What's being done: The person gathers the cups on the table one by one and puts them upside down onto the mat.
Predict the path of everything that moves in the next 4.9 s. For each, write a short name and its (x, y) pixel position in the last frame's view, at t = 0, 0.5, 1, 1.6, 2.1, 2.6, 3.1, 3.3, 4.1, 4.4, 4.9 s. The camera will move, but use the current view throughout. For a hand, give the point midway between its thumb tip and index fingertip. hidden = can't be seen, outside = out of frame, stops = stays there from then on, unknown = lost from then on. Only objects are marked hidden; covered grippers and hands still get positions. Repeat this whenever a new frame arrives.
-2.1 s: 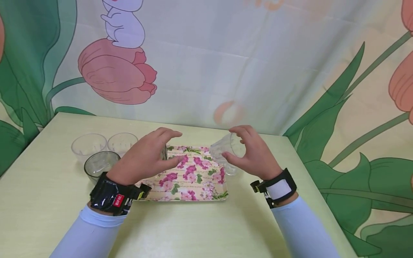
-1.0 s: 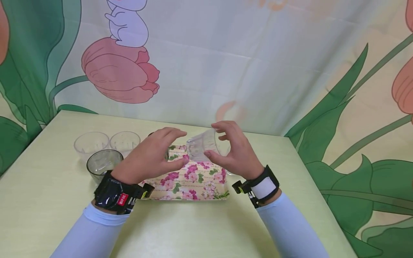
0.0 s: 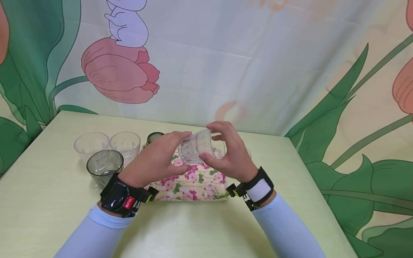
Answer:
clear faceted glass cup: (198, 147) (197, 147) (196, 148) (197, 150) (197, 150) (197, 150) (194, 152) (193, 151) (189, 151) (187, 151) (185, 152)
right hand: (200, 139) (201, 140) (200, 141) (203, 146) (203, 147) (202, 148) (200, 150) (198, 150) (199, 147) (209, 139) (212, 139)

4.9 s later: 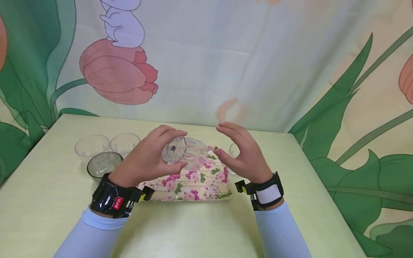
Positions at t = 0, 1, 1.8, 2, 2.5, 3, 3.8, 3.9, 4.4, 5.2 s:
clear faceted glass cup: (185, 152) (187, 155) (189, 149) (188, 147) (188, 144) (187, 145) (186, 150) stops
left hand: (184, 148) (187, 150) (189, 143) (189, 143) (190, 139) (190, 140) (187, 144) stops
right hand: (212, 138) (212, 140) (210, 143) (210, 144) (209, 145) (208, 145) (207, 146) stops

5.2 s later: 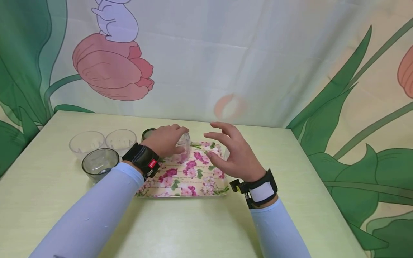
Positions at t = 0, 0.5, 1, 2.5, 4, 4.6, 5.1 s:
right hand: (202, 144) (201, 144) (203, 139) (207, 136) (204, 139) stops

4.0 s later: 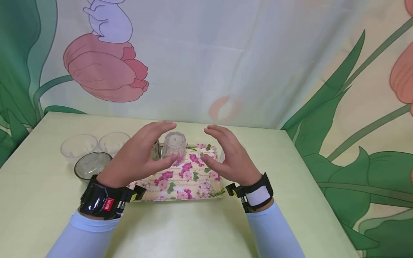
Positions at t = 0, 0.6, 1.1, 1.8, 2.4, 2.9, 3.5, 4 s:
right hand: (200, 142) (200, 143) (200, 143) (200, 142) (203, 141) (209, 143) (218, 145) (218, 147)

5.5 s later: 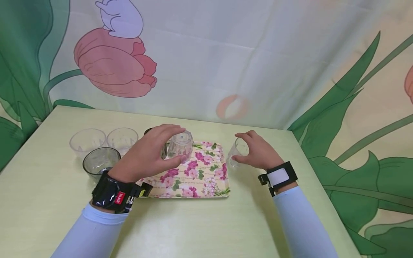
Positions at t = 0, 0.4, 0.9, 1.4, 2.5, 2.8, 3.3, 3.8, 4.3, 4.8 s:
clear faceted glass cup: (237, 153) (240, 148) (235, 146) (230, 145) (211, 146) (208, 147) (202, 148) (199, 148) stops
right hand: (227, 145) (229, 142) (226, 140) (223, 139) (207, 142) (205, 143) (201, 144) (198, 144) stops

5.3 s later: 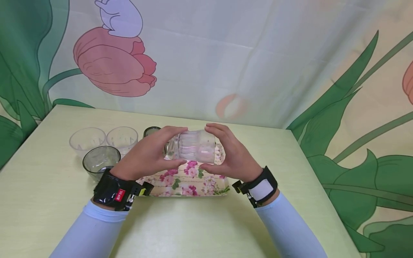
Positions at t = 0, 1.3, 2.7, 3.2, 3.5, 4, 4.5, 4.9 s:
clear faceted glass cup: (196, 146) (189, 148) (180, 151) (185, 154) (192, 153) (202, 150) (207, 148) (208, 149)
left hand: (184, 144) (184, 145) (183, 145) (188, 148) (195, 147) (203, 145) (209, 145) (209, 146)
right hand: (199, 147) (191, 149) (200, 141) (203, 140) (206, 139) (209, 137) (210, 136) (212, 136)

